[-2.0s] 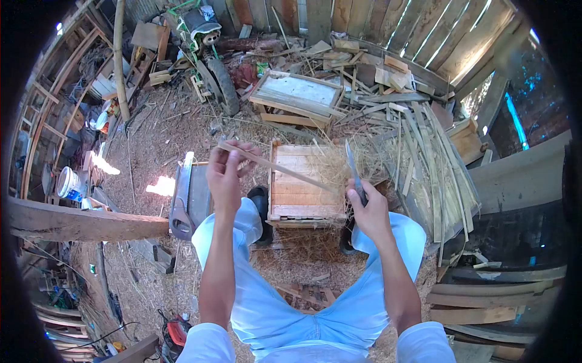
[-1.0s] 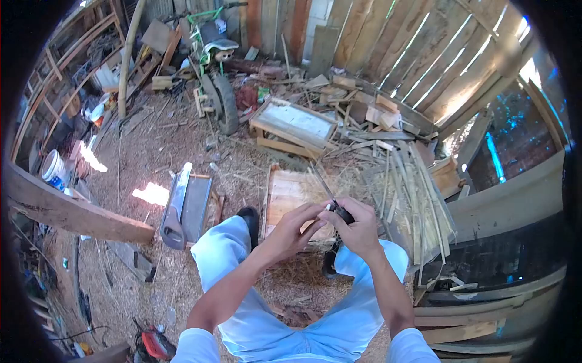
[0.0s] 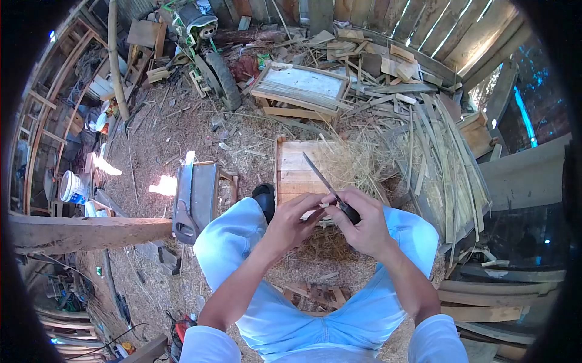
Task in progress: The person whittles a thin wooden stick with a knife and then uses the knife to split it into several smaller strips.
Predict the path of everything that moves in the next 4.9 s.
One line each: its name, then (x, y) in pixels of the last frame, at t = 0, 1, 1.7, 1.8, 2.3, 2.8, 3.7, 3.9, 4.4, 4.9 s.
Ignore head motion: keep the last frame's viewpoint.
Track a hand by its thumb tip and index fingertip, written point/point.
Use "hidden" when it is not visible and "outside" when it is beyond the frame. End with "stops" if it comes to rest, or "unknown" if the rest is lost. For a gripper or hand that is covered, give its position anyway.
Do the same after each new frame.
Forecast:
knife with black handle: (332, 191) (325, 193) (328, 201) (330, 205) (319, 217) (317, 221) (320, 221) (320, 221) (320, 224) (316, 220)
thin wooden stick: (324, 206) (319, 208) (321, 217) (322, 216) (321, 218) (319, 215) stops
left hand: (323, 211)/(330, 193) (318, 211)/(323, 196) (317, 220)/(319, 207) (318, 220)/(322, 205) (313, 222)/(326, 206) (320, 224)/(323, 206) stops
right hand: (331, 208)/(330, 198) (327, 210)/(326, 200) (341, 221)/(332, 203) (340, 220)/(332, 201) (330, 233)/(327, 207) (329, 237)/(327, 212) (328, 239)/(328, 210) (329, 238)/(328, 209) (330, 239)/(332, 224) (328, 236)/(338, 233)

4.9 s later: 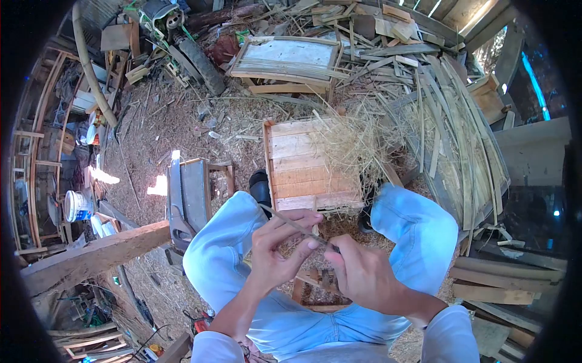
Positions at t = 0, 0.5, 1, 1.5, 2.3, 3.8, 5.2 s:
knife with black handle: (309, 235) (305, 222) hidden hidden hidden (313, 217) (319, 206)
thin wooden stick: (316, 227) (321, 234) hidden hidden hidden hidden (314, 211)
left hand: (320, 241)/(317, 217) (219, 226)/(192, 147) (419, 206)/(413, 72) (473, 224)/(467, 35) (467, 187)/(477, 70) (321, 142)/(320, 113) (321, 211)/(320, 204)
right hand: (325, 255)/(338, 250) (326, 246)/(341, 244) (330, 235)/(341, 233) (326, 234)/(334, 227) (330, 223)/(333, 217) (326, 226)/(336, 225) (322, 215)/(330, 213)

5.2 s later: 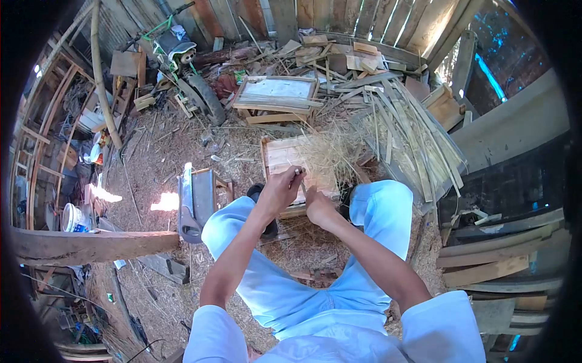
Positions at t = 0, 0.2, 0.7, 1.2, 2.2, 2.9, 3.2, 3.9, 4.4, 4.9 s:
knife with black handle: (304, 188) (303, 189) (303, 191) (305, 193) hidden hidden (304, 192) (300, 124) (319, 131) (320, 118)
thin wooden stick: (299, 175) (299, 178) (298, 181) (304, 188) (312, 187) (308, 186) (304, 175) (267, 130) (294, 136) (295, 128)
thin split wooden strip: hidden hidden hidden hidden hidden hidden hidden (260, 132) (296, 155) (291, 165)
left hand: (303, 175)/(303, 171) (302, 175)/(302, 171) (301, 181)/(302, 174) (304, 188)/(309, 180) (312, 186)/(320, 179) (305, 189)/(313, 179) (300, 168)/(304, 163) (249, 114)/(251, 115) (289, 140)/(287, 140) (271, 144)/(267, 141)
right hand: (307, 193)/(312, 194) (307, 195)/(310, 195) (309, 194)/(311, 196) (309, 198)/(312, 198) (314, 200)/(317, 196) (310, 202)/(311, 203) (310, 203)/(310, 210) (292, 150)/(300, 147) (312, 153)/(318, 149) (307, 138)/(314, 135)

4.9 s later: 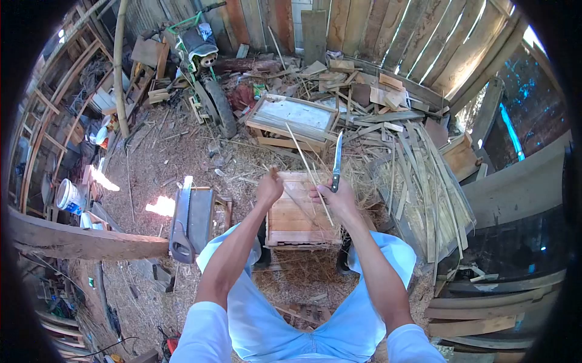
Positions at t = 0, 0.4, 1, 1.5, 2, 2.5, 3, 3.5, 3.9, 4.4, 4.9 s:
knife with black handle: (337, 163) (320, 179) (316, 213) (300, 226) (317, 218) (332, 209) (340, 204) (346, 212) (340, 223) (331, 236) (341, 211)
thin wooden stick: (308, 170) (278, 181) (290, 225) (298, 236) (290, 238) (263, 202) (278, 200) (318, 227) (318, 236) (319, 238) (315, 231)
thin split wooden strip: (296, 201) (284, 193) stops
left hand: (280, 177)/(275, 172) (260, 161)/(261, 152) (290, 231)/(291, 221) (294, 239)/(295, 232) (272, 219)/(271, 213) (208, 175)/(212, 171) (300, 220)/(307, 211) (310, 232)/(314, 224) (317, 241)/(318, 232) (306, 241)/(319, 230) (311, 235)/(314, 227)
right hand: (320, 183)/(328, 181) (303, 209)/(317, 201) (314, 229)/(306, 216) (306, 244)/(305, 230) (313, 232)/(312, 223) (328, 226)/(328, 221) (326, 224)/(329, 222) (324, 228)/(326, 223) (322, 235)/(323, 230) (325, 241)/(330, 238) (325, 232)/(322, 225)

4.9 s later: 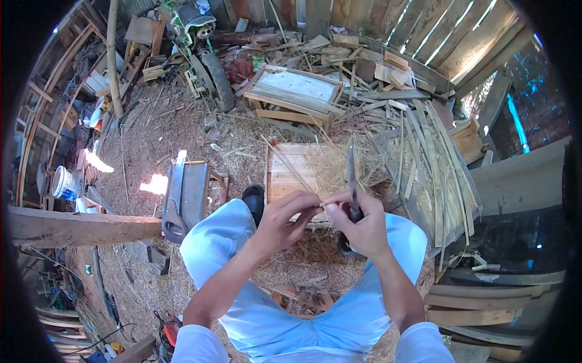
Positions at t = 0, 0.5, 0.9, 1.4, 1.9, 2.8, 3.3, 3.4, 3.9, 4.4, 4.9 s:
knife with black handle: (352, 184) (342, 181) (319, 192) (318, 197) (316, 197) (317, 198) (321, 192) (319, 191) (306, 196) (314, 198) (316, 204)
thin wooden stick: (322, 207) (308, 199) (316, 203) (316, 209) (315, 210) (320, 212) (325, 209) (323, 208) (312, 207) stops
left hand: (317, 211)/(321, 201) (305, 203)/(307, 193) (310, 209)/(313, 198) (312, 215)/(315, 201) (310, 215)/(313, 205) (313, 216)/(314, 208) (317, 217)/(320, 208) (317, 214)/(319, 206) (295, 161)/(294, 141) unknown
right hand: (334, 208)/(331, 199) (345, 197)/(333, 181) (328, 213)/(325, 194) (325, 217)/(322, 203) (325, 220)/(322, 205) (320, 221)/(326, 205) (322, 213)/(330, 203) (325, 210)/(333, 199) (315, 218)/(324, 215) (321, 213)/(330, 209) (321, 216)/(328, 215)

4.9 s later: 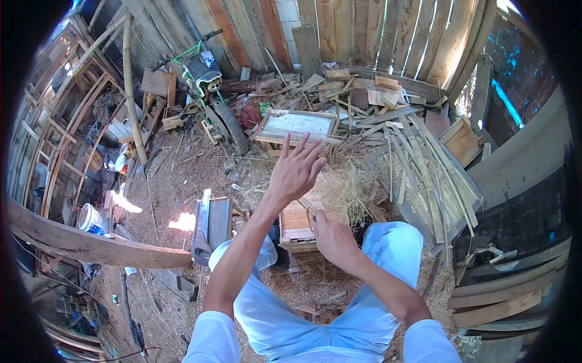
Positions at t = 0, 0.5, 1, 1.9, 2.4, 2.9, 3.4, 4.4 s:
knife with black handle: (310, 212) (304, 219) (305, 224) (306, 227) (307, 225) (311, 229) (306, 225) (305, 226)
thin wooden stick: (309, 216) (300, 209) (302, 218) (303, 221) (306, 219) (306, 219) (298, 218) (294, 221)
left hand: (322, 160)/(322, 142) (304, 169)/(307, 161) (303, 216)/(300, 210) (302, 215)/(300, 212) (306, 213)/(305, 210) (305, 217)/(305, 212) (297, 214)/(295, 211) (294, 215)/(293, 213)
right hand: (314, 221)/(322, 221) (313, 226)/(318, 225) (310, 231)/(315, 231) (312, 233)/(314, 233) (310, 233)/(314, 232) (314, 237)/(318, 237) (309, 236)/(313, 235) (307, 234)/(312, 234)

